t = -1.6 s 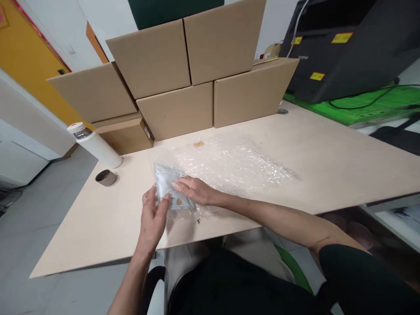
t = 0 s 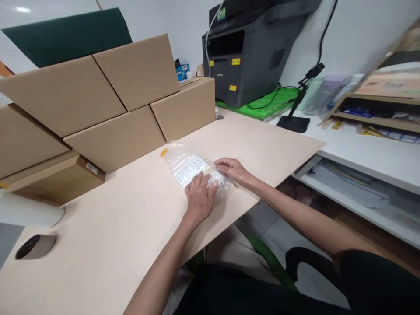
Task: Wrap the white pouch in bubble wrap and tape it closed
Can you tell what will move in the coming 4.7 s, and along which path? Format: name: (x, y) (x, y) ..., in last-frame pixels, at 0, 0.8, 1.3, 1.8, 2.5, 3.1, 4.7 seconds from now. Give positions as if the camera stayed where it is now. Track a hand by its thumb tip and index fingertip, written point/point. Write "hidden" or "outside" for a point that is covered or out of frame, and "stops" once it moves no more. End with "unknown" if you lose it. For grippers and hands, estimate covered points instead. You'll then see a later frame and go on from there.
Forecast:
white pouch with yellow print: (196, 174) (207, 203) (176, 185) (177, 187) (180, 190) (178, 186) (170, 192)
clear bubble wrap sheet with orange tape: (196, 171) (212, 207) (180, 191) (181, 194) (181, 192) (182, 188) (185, 178)
left hand: (215, 183)/(212, 175) (174, 188)/(175, 174) (158, 177)/(148, 174) (176, 193)/(165, 175) (180, 200)/(167, 175) (187, 208)/(174, 180) (158, 203)/(161, 190)
right hand: (215, 166)/(213, 166) (198, 186)/(194, 181) (175, 170)/(178, 164) (177, 195)/(169, 171) (176, 187)/(170, 170) (190, 165)/(189, 161) unknown

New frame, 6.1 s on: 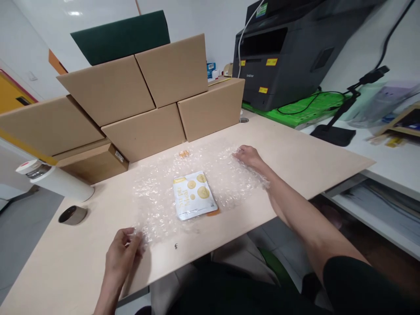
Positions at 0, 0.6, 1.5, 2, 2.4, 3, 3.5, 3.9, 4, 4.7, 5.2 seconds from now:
white pouch with yellow print: (195, 195) (195, 195) (157, 211) (159, 213) (155, 212) (164, 194) (182, 197) (198, 186) (212, 178) (220, 184) (216, 207)
clear bubble wrap sheet with orange tape: (197, 188) (189, 195) (189, 195) (189, 195) (192, 196) (202, 197) (210, 185) (220, 176) (223, 173) (220, 175) (222, 214)
left hand: (143, 230)/(135, 231) (159, 221)/(161, 216) (140, 227)/(138, 219) (139, 231)/(136, 225) (144, 225)/(140, 225) (148, 203)/(165, 198) (178, 205)/(172, 196) (195, 193)/(188, 178) (218, 192)/(211, 175) (239, 205)/(236, 190) (161, 185)/(193, 179)
right hand: (233, 154)/(238, 155) (209, 176)/(212, 177) (166, 206)/(168, 198) (169, 209)/(164, 212) (148, 231)/(152, 209) (169, 212)/(163, 202) (184, 203)/(185, 202) (204, 187)/(196, 189) (221, 183)/(211, 185) (216, 170)/(222, 172) (222, 190)/(215, 183)

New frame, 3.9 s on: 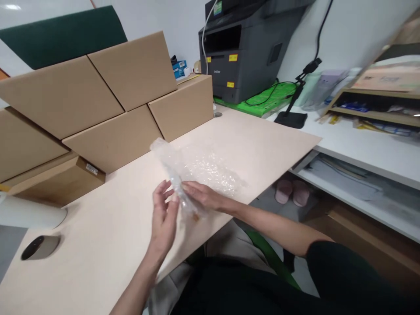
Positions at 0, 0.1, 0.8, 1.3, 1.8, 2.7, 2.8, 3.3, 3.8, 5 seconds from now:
white pouch with yellow print: (178, 188) (191, 177) (201, 181) (196, 206) (177, 179) (178, 182) (178, 181) (178, 182) hidden (177, 181)
clear bubble wrap sheet with orange tape: (196, 175) (200, 171) (199, 172) (202, 211) (180, 185) (181, 187) (180, 187) (181, 185) (170, 182) (194, 166)
left hand: (174, 196)/(166, 182) (197, 190)/(190, 175) (220, 198)/(216, 184) (135, 196)/(171, 182) (162, 180)/(151, 173) (178, 199)/(161, 173) (178, 198)/(161, 173) (186, 204)/(175, 180) unknown
right hand: (183, 188)/(177, 191) (199, 181)/(191, 185) (195, 168)/(201, 170) (198, 189)/(192, 183) (177, 168)/(180, 157) (179, 192)/(173, 166) (179, 190)/(173, 165) (187, 164)/(190, 167) (183, 172)/(180, 164) (203, 149)/(206, 148)

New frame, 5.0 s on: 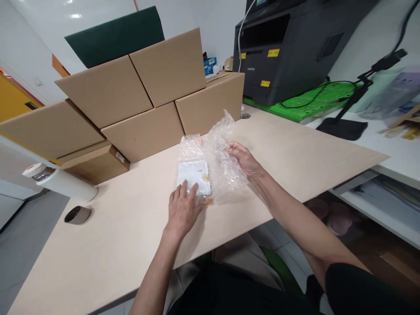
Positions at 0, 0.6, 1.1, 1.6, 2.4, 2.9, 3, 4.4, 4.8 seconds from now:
white pouch with yellow print: (194, 179) (195, 188) (195, 189) (164, 201) (157, 201) (155, 201) (154, 201) (202, 171) (216, 159)
clear bubble wrap sheet with orange tape: (213, 166) (196, 180) hidden hidden hidden (201, 178) (201, 178) (210, 161) (215, 155)
left hand: (199, 203)/(196, 186) (149, 220)/(128, 212) (183, 199)/(182, 207) (147, 210)/(147, 218) (141, 210)/(142, 215) (141, 209)/(139, 217) (141, 209)/(139, 217) (194, 167)/(191, 160) (235, 168)/(231, 161)
right hand: (226, 150)/(230, 150) (236, 151)/(237, 142) unknown

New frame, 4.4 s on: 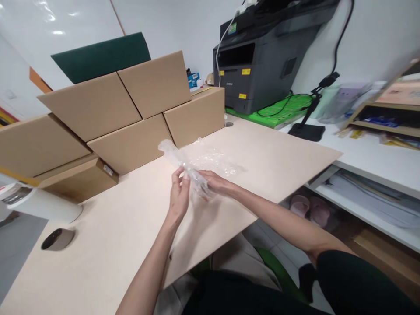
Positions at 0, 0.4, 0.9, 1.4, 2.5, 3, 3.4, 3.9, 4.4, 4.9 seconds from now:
white pouch with yellow print: (194, 178) (206, 165) (202, 174) (199, 177) (187, 210) (180, 234) (173, 225) (186, 200) (183, 198) (181, 197)
clear bubble wrap sheet with orange tape: (200, 168) (205, 162) (200, 170) (199, 173) (189, 212) (181, 216) (178, 231) (192, 207) stops
left hand: (186, 175)/(182, 169) (224, 173)/(220, 167) (226, 193)/(217, 176) (218, 204)/(211, 182) (178, 206)/(164, 191) (174, 210)/(176, 205) (163, 193)/(146, 184) (173, 187)/(162, 178) (179, 201)/(167, 186) (178, 202)/(165, 185)

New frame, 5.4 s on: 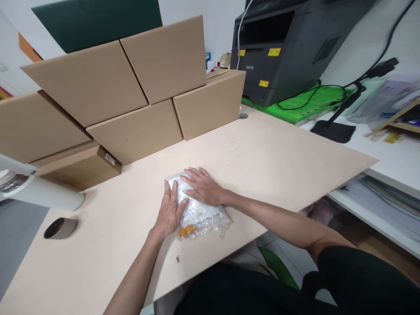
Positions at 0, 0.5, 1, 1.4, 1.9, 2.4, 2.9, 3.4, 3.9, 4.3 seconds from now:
white pouch with yellow print: (195, 199) (197, 198) (192, 197) (159, 195) (154, 202) (182, 189) (186, 207) (186, 207) (187, 215) (166, 215)
clear bubble wrap sheet with orange tape: (199, 207) (200, 203) (196, 201) (187, 189) (178, 183) (202, 178) (180, 182) (180, 191) (193, 189) (197, 185)
left hand: (186, 201)/(175, 181) (201, 224)/(185, 188) (194, 217)/(182, 188) (156, 193)/(164, 185) (153, 196)/(153, 184) (188, 210)/(185, 199) (121, 229)/(119, 237) (120, 258)/(120, 261) (176, 222)/(177, 233) (153, 217)/(155, 225)
right hand: (185, 191)/(181, 176) (205, 175)/(205, 175) (204, 187)/(195, 177) (205, 177)/(198, 171) (201, 175)/(202, 163) (215, 178)/(212, 150) (231, 170)/(239, 153) (235, 170)/(235, 163) (241, 172)/(242, 163) (241, 176)/(242, 165)

